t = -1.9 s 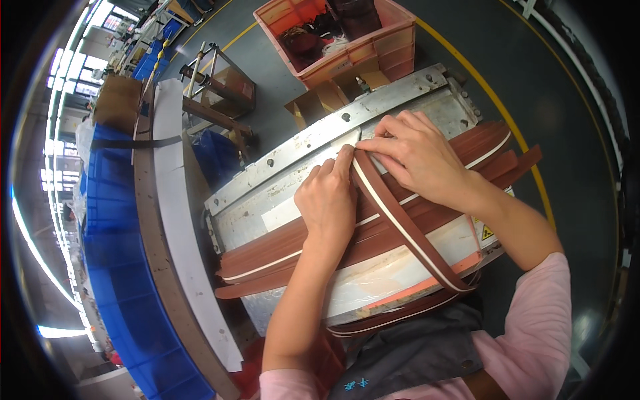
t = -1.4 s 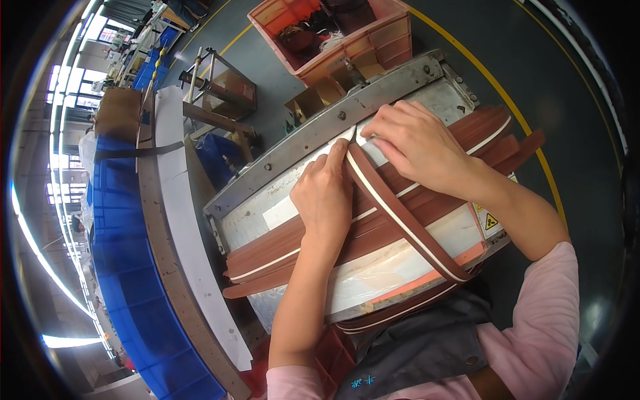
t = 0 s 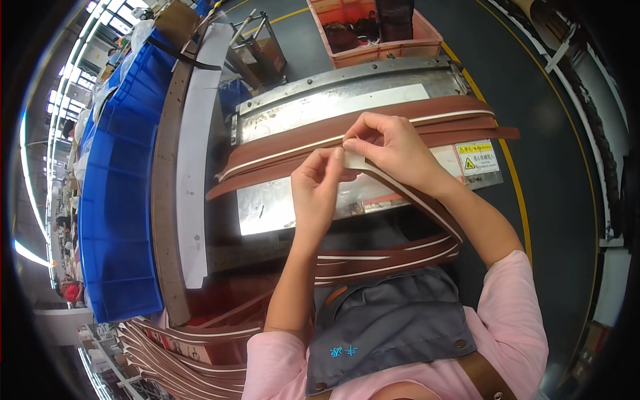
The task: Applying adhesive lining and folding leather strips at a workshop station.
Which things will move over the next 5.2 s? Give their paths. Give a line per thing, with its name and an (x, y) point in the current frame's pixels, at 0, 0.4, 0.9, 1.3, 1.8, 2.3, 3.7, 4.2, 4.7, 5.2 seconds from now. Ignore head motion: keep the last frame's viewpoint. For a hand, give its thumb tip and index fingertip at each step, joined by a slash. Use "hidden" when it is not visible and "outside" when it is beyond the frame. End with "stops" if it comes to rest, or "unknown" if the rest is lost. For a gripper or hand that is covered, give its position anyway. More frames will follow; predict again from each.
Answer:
brown leather strip with white lining: (432, 208) (429, 216) (427, 215) (399, 222) (379, 264) (358, 272) hidden hidden hidden hidden
brown leather strip with white lining: hidden hidden hidden hidden hidden hidden (397, 184) (408, 164) (422, 164) (419, 156)
left hand: (342, 152)/(349, 156) (343, 161)/(349, 163) (333, 161)/(345, 154) (320, 205)/(323, 206) (277, 279)/(281, 277) (282, 199)/(275, 187) (374, 124)/(386, 93) (369, 109)/(367, 93) (366, 106)/(375, 89) (365, 109)/(374, 91)
right hand: (349, 145)/(351, 141) (350, 150)/(353, 152) (351, 148)/(352, 146) (376, 216)/(361, 200) (459, 238)/(461, 237) (417, 214)/(415, 204) (394, 103)/(394, 99) (384, 88)/(370, 80) (387, 98)/(383, 85) (390, 101)/(382, 85)

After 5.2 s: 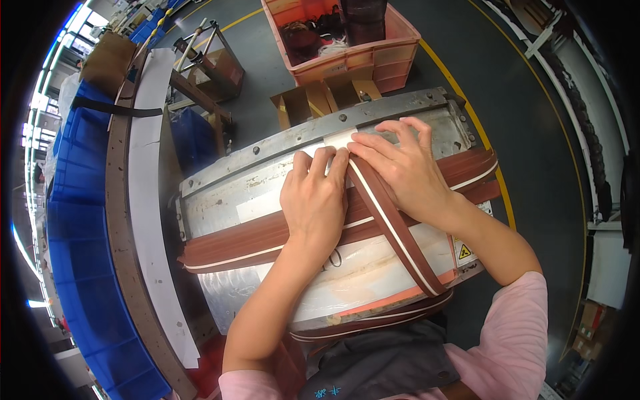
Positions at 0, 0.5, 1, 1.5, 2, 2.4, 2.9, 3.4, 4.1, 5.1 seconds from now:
brown leather strip with white lining: (405, 245) (404, 242) (402, 244) (399, 246) (431, 260) (429, 267) (434, 260) (327, 362) (355, 328) (354, 361)
left hand: (334, 178)/(344, 153) (333, 181)/(346, 150) (332, 179)/(341, 151) (328, 178)/(343, 147) (325, 177)/(330, 160) (345, 169)/(346, 176) (348, 166)/(345, 174) (178, 310)/(181, 299) (330, 318)/(319, 301) (274, 246)/(247, 220)
right hand: (367, 167)/(356, 145) (373, 165)/(357, 146) (370, 164)/(353, 145) (375, 159)/(357, 145) (361, 153)/(368, 154) (357, 161)/(361, 161) (357, 156)/(359, 154) (419, 340)/(404, 295) (373, 276)/(364, 264) (316, 247)/(320, 237)

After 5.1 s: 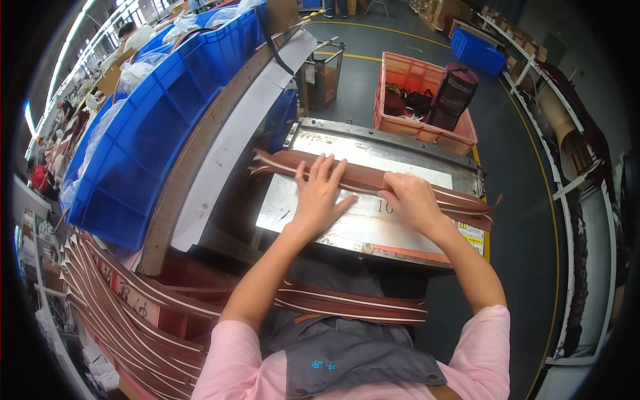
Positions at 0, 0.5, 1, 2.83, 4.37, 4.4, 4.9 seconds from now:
brown leather strip with white lining: (368, 180) (394, 231) (390, 238) (422, 216) (434, 218) (435, 218) (434, 229)
left hand: (344, 190)/(345, 161) (372, 137)/(394, 116) (387, 177)/(401, 163) (399, 181)/(412, 163) (403, 180)/(415, 163) stops
right hand: (382, 194)/(389, 188) (400, 309)/(383, 293) (416, 156)/(411, 147) (428, 179)/(423, 164) (427, 176)/(422, 164) (427, 176)/(422, 165) (434, 169)/(432, 160)

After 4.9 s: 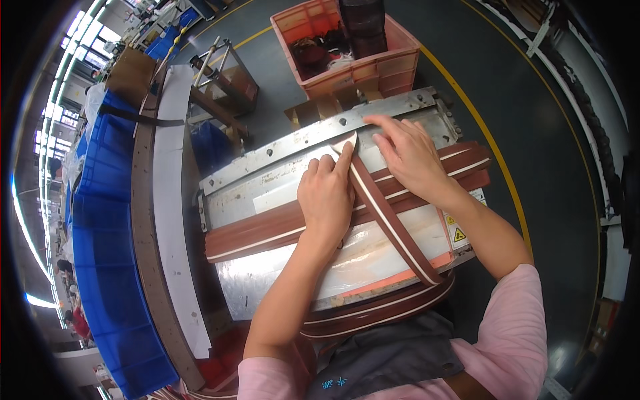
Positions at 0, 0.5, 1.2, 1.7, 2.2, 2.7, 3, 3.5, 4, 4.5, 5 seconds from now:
brown leather strip with white lining: (405, 245) (422, 244) (423, 250) (427, 264) (365, 368) (352, 330) (348, 352) hidden hidden hidden hidden
brown leather strip with white lining: hidden hidden hidden hidden hidden hidden hidden (289, 236) (395, 277) (417, 246) (419, 241)
left hand: (343, 179)/(349, 145) (334, 157)/(340, 157) (346, 162)/(347, 169) (340, 156)/(344, 161) (266, 308)/(270, 302) (286, 331)/(283, 331) (273, 289)/(266, 280) (256, 238)/(244, 216) (323, 181)/(336, 140) (360, 185)/(354, 164) (346, 173)/(351, 150)
right hand: (373, 142)/(366, 128) (355, 152)/(360, 151) (352, 149)/(353, 154) (347, 147)/(347, 145) (389, 326)/(381, 304) (428, 309)/(430, 303) (374, 228)/(365, 212) (336, 230)/(342, 224) (430, 311)/(414, 309) (365, 150)/(348, 141) (378, 160)/(356, 144)

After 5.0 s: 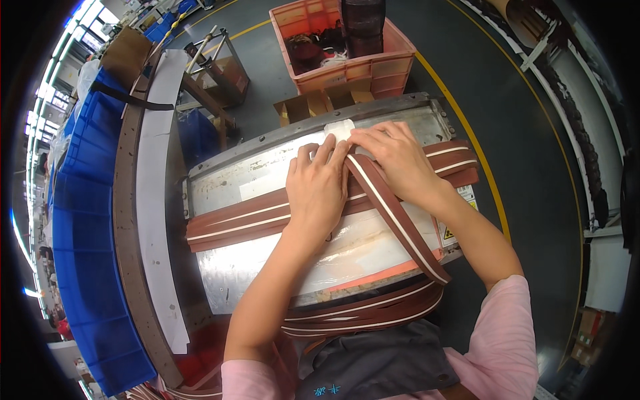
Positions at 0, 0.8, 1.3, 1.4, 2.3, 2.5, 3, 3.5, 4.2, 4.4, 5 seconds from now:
brown leather strip with white lining: (410, 237) (402, 229) (401, 230) (402, 231) (399, 239) (409, 240) (414, 245) (352, 291) (343, 342) (343, 342) hidden
brown leather strip with white lining: hidden hidden hidden hidden hidden hidden hidden hidden hidden (295, 209) (288, 223)
left hand: (340, 164)/(347, 141) (335, 173)/(347, 142) (337, 174)/(345, 141) (335, 172)/(346, 141) (339, 174)/(353, 141) (336, 177)/(353, 141) (341, 152)/(343, 161) (216, 278)/(225, 278) (264, 320)/(259, 316) (273, 246)/(260, 228) (251, 216)/(243, 189)
right hand: (373, 154)/(353, 136) (362, 155)/(353, 139) (363, 154)/(355, 139) (363, 154)/(355, 139) (371, 128)/(372, 118) (360, 130)/(368, 136) (352, 146)/(355, 148) (406, 325)/(384, 275) (416, 290)/(406, 282) (355, 209)/(345, 193) (336, 224)/(341, 207)

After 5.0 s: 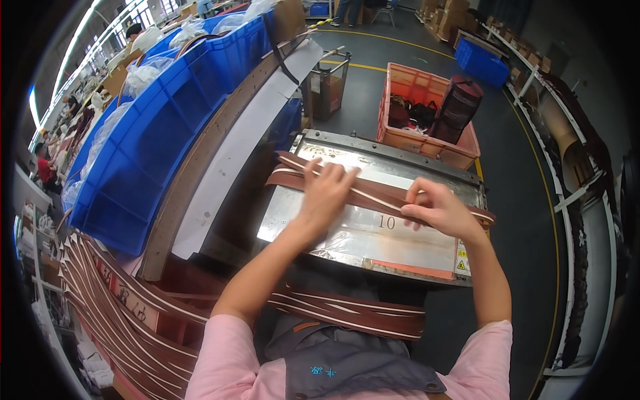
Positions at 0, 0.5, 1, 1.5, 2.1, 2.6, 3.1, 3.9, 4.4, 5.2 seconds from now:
brown leather strip with white lining: (378, 200) (391, 264) (426, 269) (434, 264) (437, 249) (434, 247) (434, 247) (434, 247) (429, 246) (444, 260)
left hand: (343, 188)/(354, 167) (393, 189)/(420, 176) (406, 196)/(419, 182) (411, 193)/(421, 182) (408, 194)/(426, 181) (405, 198)/(424, 182) (405, 199)/(424, 183) (405, 199)/(422, 181) (403, 199)/(424, 181) (419, 178)/(419, 183)
right hand: (409, 214)/(417, 205) (419, 299)/(407, 298) (428, 191)/(423, 181) (430, 194)/(428, 180) (429, 194)/(430, 180) (429, 193)/(431, 176) (431, 193)/(430, 182) (430, 190)/(429, 182) (433, 192)/(430, 184) (430, 184)/(433, 190)

